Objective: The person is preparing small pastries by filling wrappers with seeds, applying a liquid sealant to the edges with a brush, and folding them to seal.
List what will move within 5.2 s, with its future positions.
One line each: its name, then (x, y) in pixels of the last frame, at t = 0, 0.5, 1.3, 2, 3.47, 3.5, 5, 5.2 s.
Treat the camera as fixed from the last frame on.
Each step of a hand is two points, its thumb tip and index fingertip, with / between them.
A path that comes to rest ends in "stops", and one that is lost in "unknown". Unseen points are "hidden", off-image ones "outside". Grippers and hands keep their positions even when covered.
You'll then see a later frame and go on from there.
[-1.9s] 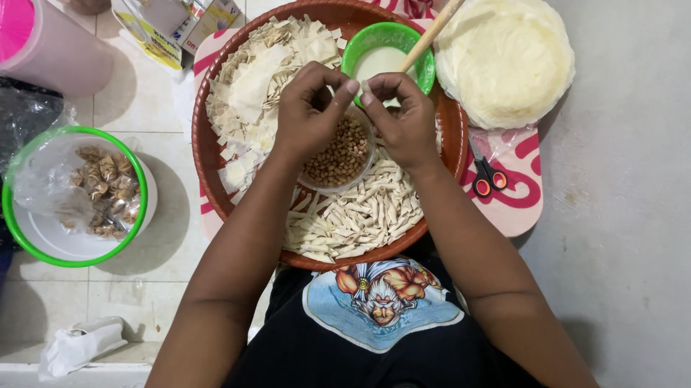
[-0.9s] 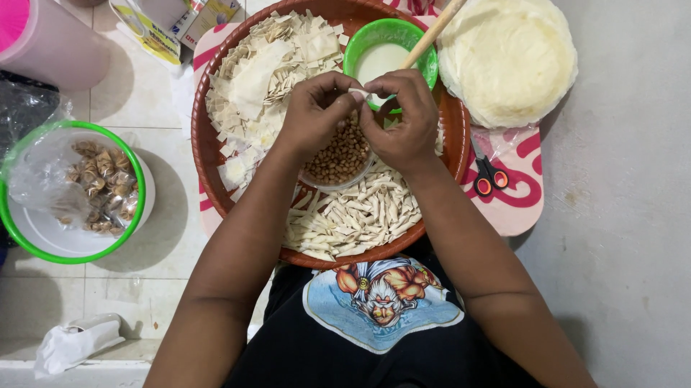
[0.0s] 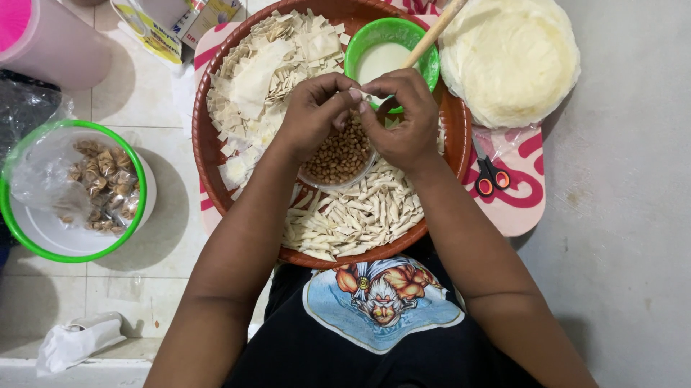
thin square pastry wrapper: hidden hidden hidden hidden (254, 130) (255, 129) (295, 68) (320, 64)
left hand: (361, 94)/(360, 101) (241, 89)/(221, 88) (263, 150)/(256, 133) (218, 140)/(221, 129) (236, 130)/(243, 121) (237, 130)/(245, 121) (291, 75)/(297, 69) (314, 73)/(321, 61)
right hand: (362, 99)/(368, 89) (412, 167)/(407, 152) (404, 164)/(390, 144) (409, 160)/(395, 142) (389, 160)/(372, 143) (382, 161)/(365, 144) (331, 106)/(330, 101) (332, 143)/(331, 135)

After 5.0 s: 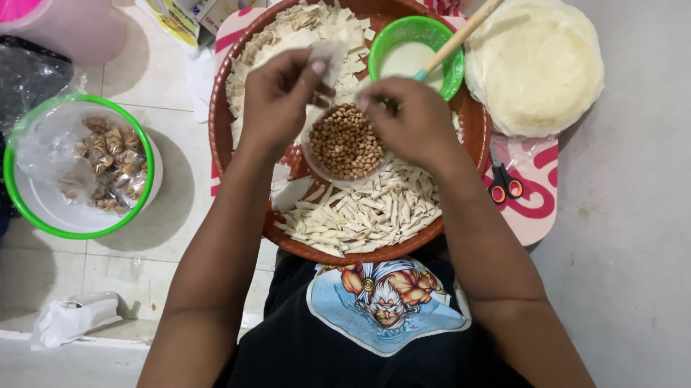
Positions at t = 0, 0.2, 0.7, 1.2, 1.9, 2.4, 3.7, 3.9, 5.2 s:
thin square pastry wrapper: (327, 59) (351, 58) (348, 67) (351, 63) (349, 64) (362, 72) (360, 68) (360, 69) (368, 84)
left hand: (323, 66)/(328, 60) (344, 66)/(352, 54) (338, 71)/(340, 66) (336, 69)/(337, 64) (330, 68)/(332, 65) (339, 78)/(346, 71) (353, 84)/(354, 76) (352, 84)/(355, 74) (357, 94)/(360, 86)
right hand: (359, 101)/(357, 96) (354, 139)/(352, 130) (354, 134)/(361, 126) (355, 135)/(360, 125) (350, 129)/(355, 121) (360, 91)/(363, 87) (366, 89)/(356, 71) (366, 89)/(357, 69) (376, 81)/(373, 77)

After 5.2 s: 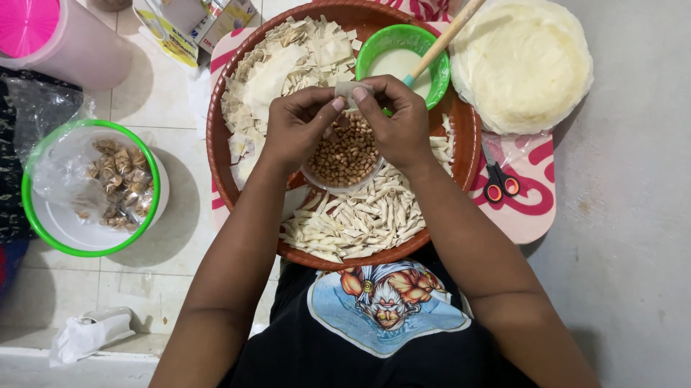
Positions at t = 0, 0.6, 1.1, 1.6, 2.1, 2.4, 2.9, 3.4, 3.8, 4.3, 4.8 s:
thin square pastry wrapper: (350, 93) (347, 97) (344, 97) (342, 93) (345, 94) (346, 92) (348, 99) (344, 95) (347, 108) (345, 94) (338, 84)
left hand: (340, 103)/(343, 95) (345, 105)/(343, 101) (343, 101)/(336, 100) (340, 96)/(340, 91) (335, 99)/(337, 89) (334, 98)/(333, 85) (342, 103)/(336, 84) (348, 114)/(342, 80) (344, 112)/(342, 78) (342, 104)/(344, 96) (330, 95)/(334, 88)
right hand: (356, 90)/(353, 86) (355, 87)/(347, 87) (353, 88)/(344, 91) (354, 88)/(348, 86) (360, 84)/(354, 84) (360, 91)/(364, 71) (339, 104)/(339, 89) (346, 99)/(350, 87) (352, 95)/(355, 84) (357, 92)/(361, 83) (346, 101)/(343, 91)

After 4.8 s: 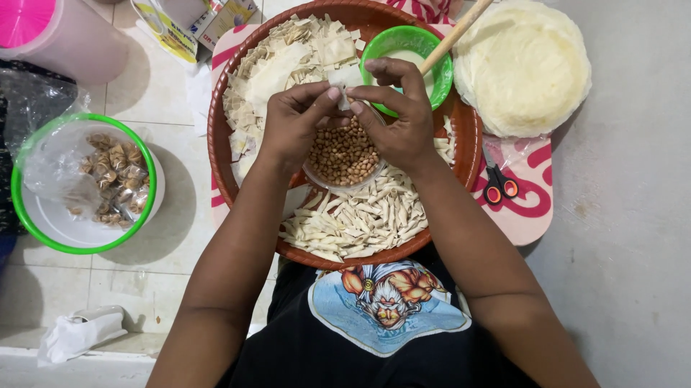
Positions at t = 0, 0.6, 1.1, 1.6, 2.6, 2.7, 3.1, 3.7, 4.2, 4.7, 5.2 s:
left hand: (337, 93)/(340, 87) (343, 106)/(337, 84) (343, 103)/(345, 89) (342, 97)/(343, 88) (346, 99)/(349, 93) (347, 99)/(351, 91) (340, 94)/(343, 91) (340, 98)/(342, 98) (348, 97)/(343, 95) (352, 93)/(347, 89) (350, 99)/(343, 95)
right hand: (353, 101)/(351, 90) (354, 100)/(354, 88) (357, 98)/(355, 87) (354, 99)/(351, 89) (355, 98)/(354, 87) (354, 98)/(355, 86) (363, 94)/(363, 68) (359, 93)/(356, 91) (360, 90)/(352, 91) (361, 91)/(351, 83) (395, 79)/(387, 67)

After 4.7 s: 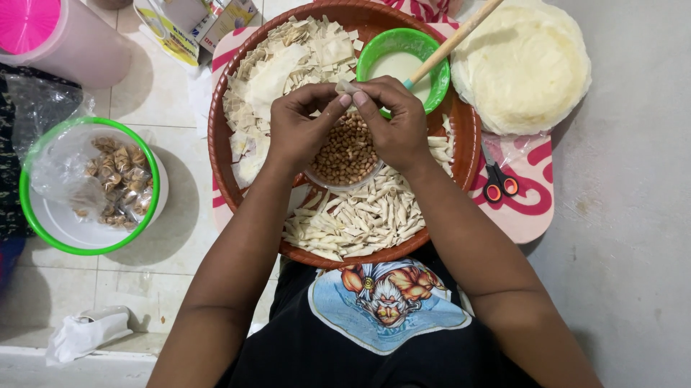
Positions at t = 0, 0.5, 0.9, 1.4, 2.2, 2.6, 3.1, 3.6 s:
thin square pastry wrapper: (347, 89) (345, 91) (357, 81) (378, 64) (373, 58) (387, 72) (385, 65) (393, 60)
teal silicone brush with wooden handle: (447, 46) (447, 46) (447, 46) (451, 41) (462, 36) (471, 20) (446, 52) (462, 36)
left hand: (348, 93)/(344, 89) (346, 98)/(339, 95) (358, 91)/(351, 88) (375, 71)/(369, 68) (373, 69)/(367, 70) (386, 87)/(379, 81) (381, 81)/(376, 83) (391, 72)/(387, 69)
right hand: (357, 91)/(346, 83) (390, 78)/(382, 67) (457, 26)/(521, 2) (461, 15)/(478, 3) outside outside (471, 15)/(491, 17) (415, 60)/(410, 45)

